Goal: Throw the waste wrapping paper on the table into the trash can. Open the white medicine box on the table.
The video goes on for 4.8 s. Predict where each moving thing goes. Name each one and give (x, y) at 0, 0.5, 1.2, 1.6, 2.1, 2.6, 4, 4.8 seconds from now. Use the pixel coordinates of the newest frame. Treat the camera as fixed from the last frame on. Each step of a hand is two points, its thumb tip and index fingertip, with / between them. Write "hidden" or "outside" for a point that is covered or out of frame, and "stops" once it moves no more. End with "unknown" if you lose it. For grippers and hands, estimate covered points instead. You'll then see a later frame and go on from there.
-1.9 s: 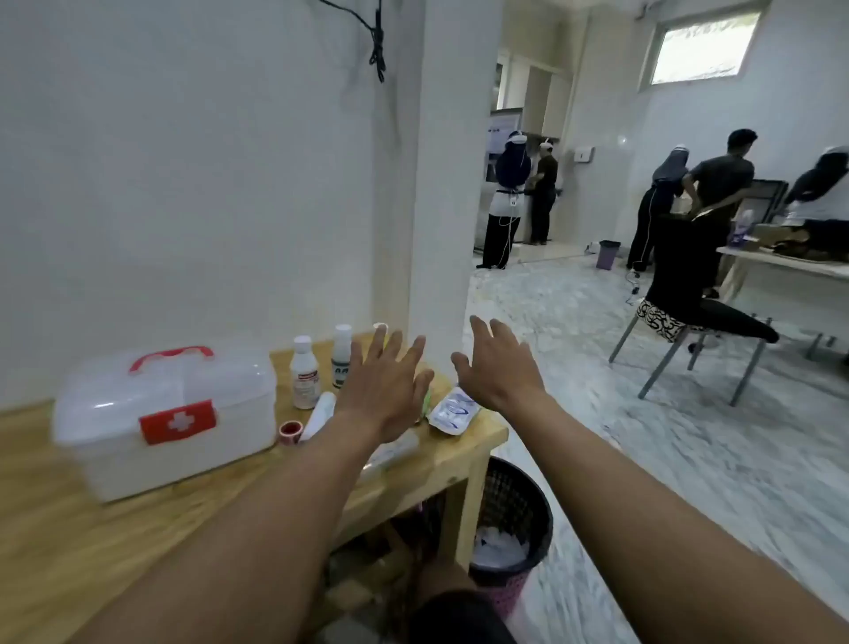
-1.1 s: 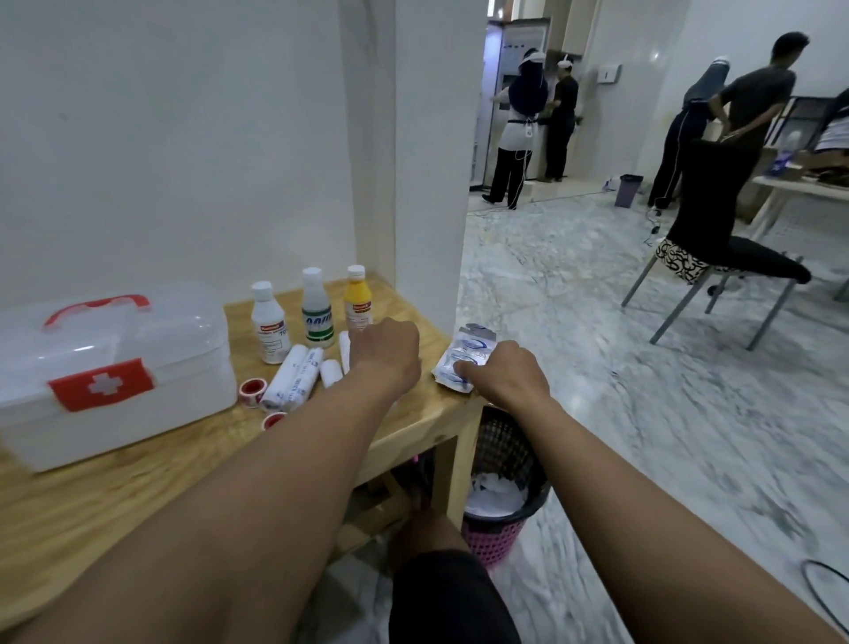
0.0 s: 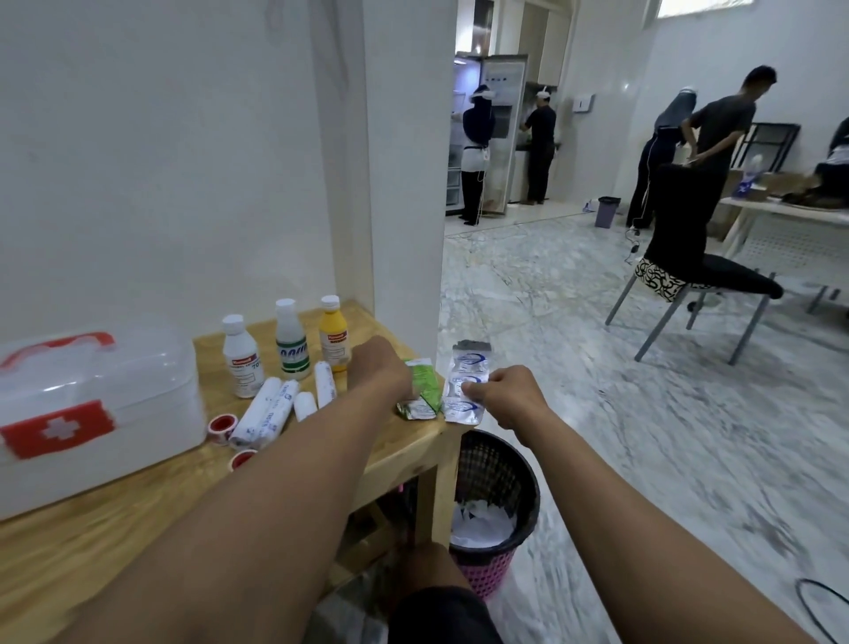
green and white wrapper: (422, 389) (430, 350) (497, 354) (486, 395) (468, 441) (468, 441) hidden hidden
silver foil wrapper: (466, 384) (497, 363) (539, 379) (516, 428) (502, 459) (487, 494) hidden hidden
left hand: (419, 391)/(391, 370) (424, 350)/(405, 345) (488, 356)/(481, 351) (480, 385)/(476, 387) (470, 400)/(467, 403) (486, 350)/(477, 341) (25, 418)/(14, 366) (53, 422)/(76, 444)
right hand: (463, 388)/(494, 390) (489, 366)/(514, 373) (532, 396)/(547, 400) (520, 449)/(541, 443) (494, 459)/(507, 466) (521, 367)/(529, 370) (100, 380)/(112, 334) (108, 384)/(101, 343)

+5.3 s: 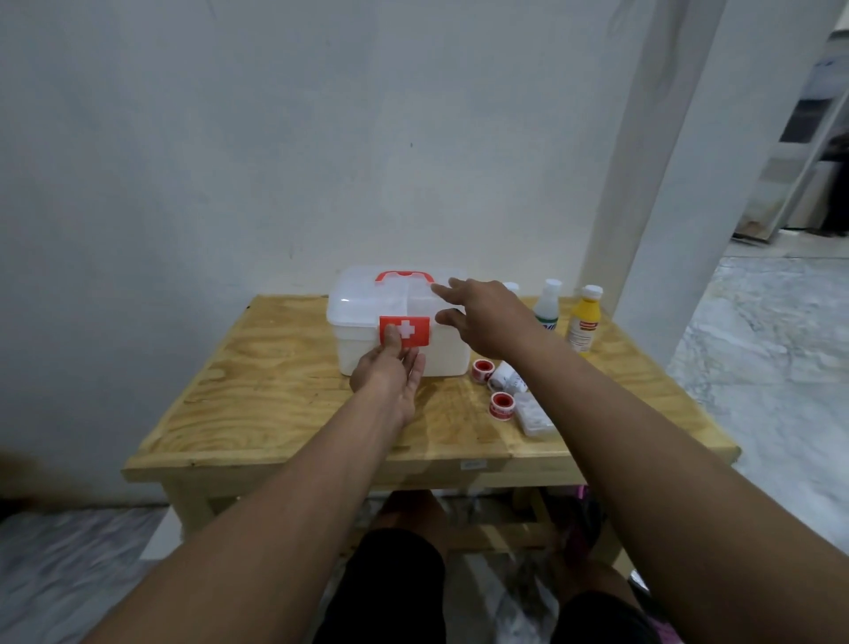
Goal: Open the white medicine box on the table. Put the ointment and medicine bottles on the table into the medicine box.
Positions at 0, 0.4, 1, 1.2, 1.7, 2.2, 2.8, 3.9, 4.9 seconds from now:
white medicine box with red-latched lid: (401, 327) (401, 322) (399, 325) (399, 327) (398, 328) (395, 328) (389, 341) (387, 355) (398, 357)
left hand: (398, 325)/(401, 338) (388, 303)/(400, 322) (348, 307)/(347, 275) (377, 343)/(346, 279) (378, 359)/(336, 281) (347, 321)/(322, 270) (311, 207)/(318, 237) (336, 291)/(335, 286) (363, 298)/(348, 303)
right hand: (440, 308)/(434, 277) (422, 312)/(434, 279) (422, 290)/(434, 274) (423, 293)/(435, 276) (422, 302)/(433, 283) (422, 269)/(432, 264) (449, 268)/(471, 234) (461, 305)/(456, 303) (501, 320)/(489, 294)

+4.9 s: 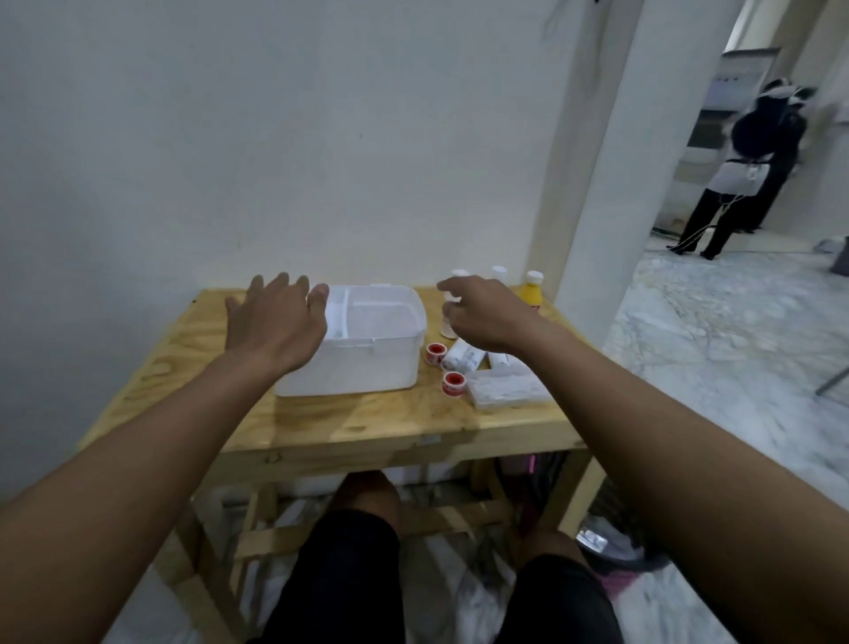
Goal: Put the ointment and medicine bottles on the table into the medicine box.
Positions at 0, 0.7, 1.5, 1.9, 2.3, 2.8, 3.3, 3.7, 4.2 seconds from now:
small clear plastic case: (505, 388) (503, 400) (462, 314) (384, 304) (377, 325) hidden hidden hidden hidden
left hand: (317, 286)/(303, 293) (324, 317)/(315, 303) (329, 296)/(316, 284) (310, 286)/(305, 274) (308, 295)/(304, 277) (305, 299)/(303, 277) (306, 303)/(303, 279) (307, 302)/(303, 280) (375, 287)/(364, 270)
right hand: (452, 304)/(441, 281) (523, 408)/(502, 376) (435, 313)/(451, 282) (359, 292)/(396, 286) (353, 320)/(388, 303) (381, 336)/(384, 333) (360, 346)/(370, 336) (369, 326)/(370, 329) (430, 281)/(414, 270)

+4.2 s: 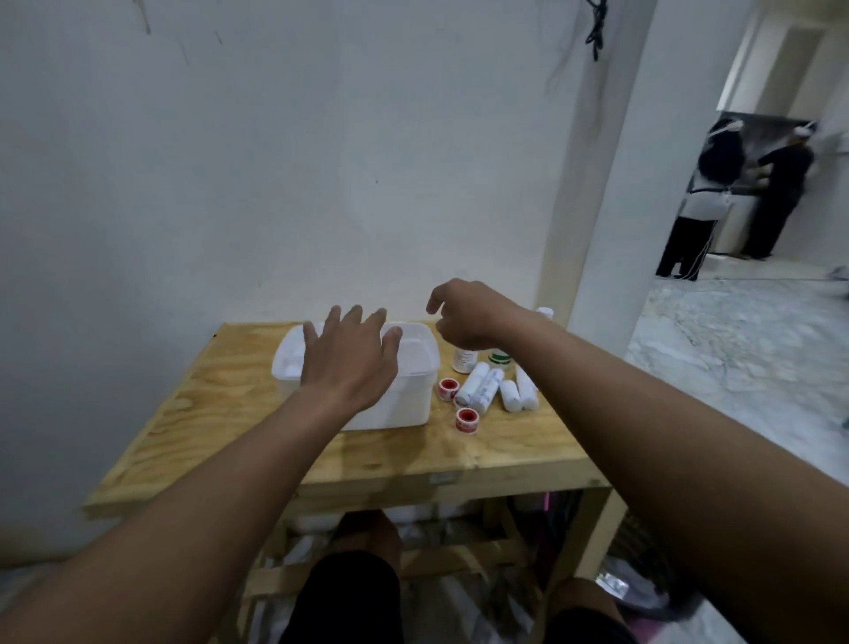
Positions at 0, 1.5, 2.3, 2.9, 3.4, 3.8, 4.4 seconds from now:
red and white tape roll: (448, 389) (453, 375) (427, 321) (333, 342) (320, 356) (318, 357) (319, 364)
red and white tape roll: (467, 420) (473, 427) (369, 348) (288, 363) (292, 367) stops
left hand: (391, 326)/(380, 308) (482, 427)/(474, 425) (376, 341)/(366, 337) (296, 361)/(286, 349) (294, 361)/(297, 364) (311, 368)/(283, 340) (306, 395)/(296, 347)
right hand: (443, 319)/(427, 307) (450, 376)/(462, 377) (423, 323)/(425, 322) (322, 344)/(333, 340) (314, 360)/(319, 347) (311, 363)/(318, 346) (324, 348)/(325, 340)

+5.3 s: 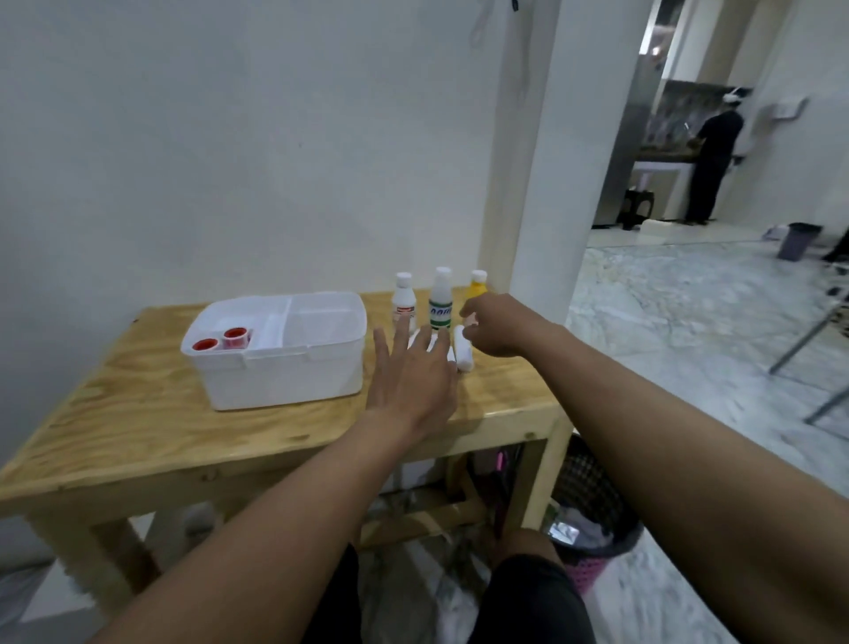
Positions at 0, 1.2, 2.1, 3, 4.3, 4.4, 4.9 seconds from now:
short white gauze roll: hidden (464, 335) (236, 287) hidden (229, 319) stops
long wrapped gauze roll: (463, 349) (492, 330) (283, 295) (265, 324) (272, 327) stops
long wrapped gauze roll: (402, 357) (402, 357) (402, 357) hidden hidden hidden (426, 341)
long wrapped gauze roll: (418, 361) (418, 361) (418, 361) hidden (430, 342) (427, 341) (463, 363)
left hand: (450, 362)/(444, 326) (459, 328)/(450, 334) (239, 279)/(232, 278) (225, 302)/(226, 301) (431, 342)/(421, 343) (427, 340)/(416, 350) (419, 351)/(409, 350)
right hand: (468, 325)/(463, 310) (493, 329)/(488, 327) (280, 292)/(289, 288) (270, 302)/(271, 308) (459, 351)/(426, 331) (458, 350)/(423, 338) (449, 357)/(453, 353)

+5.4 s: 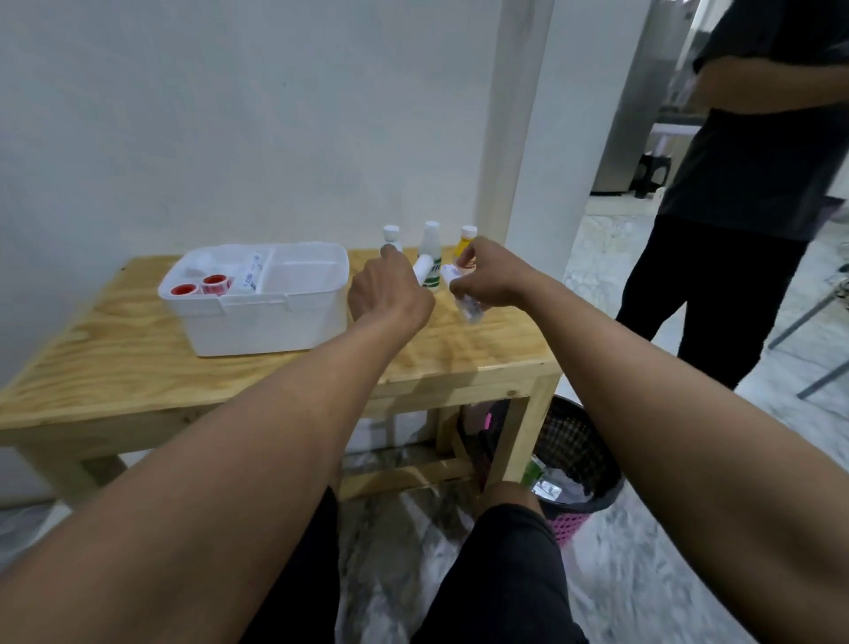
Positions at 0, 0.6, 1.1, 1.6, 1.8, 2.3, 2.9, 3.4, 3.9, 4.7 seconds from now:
long wrapped gauze roll: (421, 270) (286, 181) (271, 228) (278, 260) (279, 269) (285, 275) (285, 274) (284, 275) (291, 276) hidden
long wrapped gauze roll: (462, 293) (347, 225) (303, 225) (311, 268) (312, 273) hidden hidden hidden hidden hidden
left hand: (412, 288)/(393, 264) (290, 187)/(287, 211) (273, 210)/(273, 192) (289, 263)/(293, 246) (288, 274)/(295, 256) (294, 280)/(298, 268) (289, 274)/(297, 271) (290, 278)/(295, 271) (297, 272)/(300, 267) (283, 273)/(291, 267)
right hand: (452, 285)/(460, 266) (361, 225)/(345, 192) (313, 215)/(309, 190) (324, 267)/(313, 257) (323, 273)/(311, 266) (313, 276)/(307, 271) (313, 274)/(313, 277) (319, 275)/(314, 278) (315, 269)/(311, 275) (326, 267)/(312, 277)

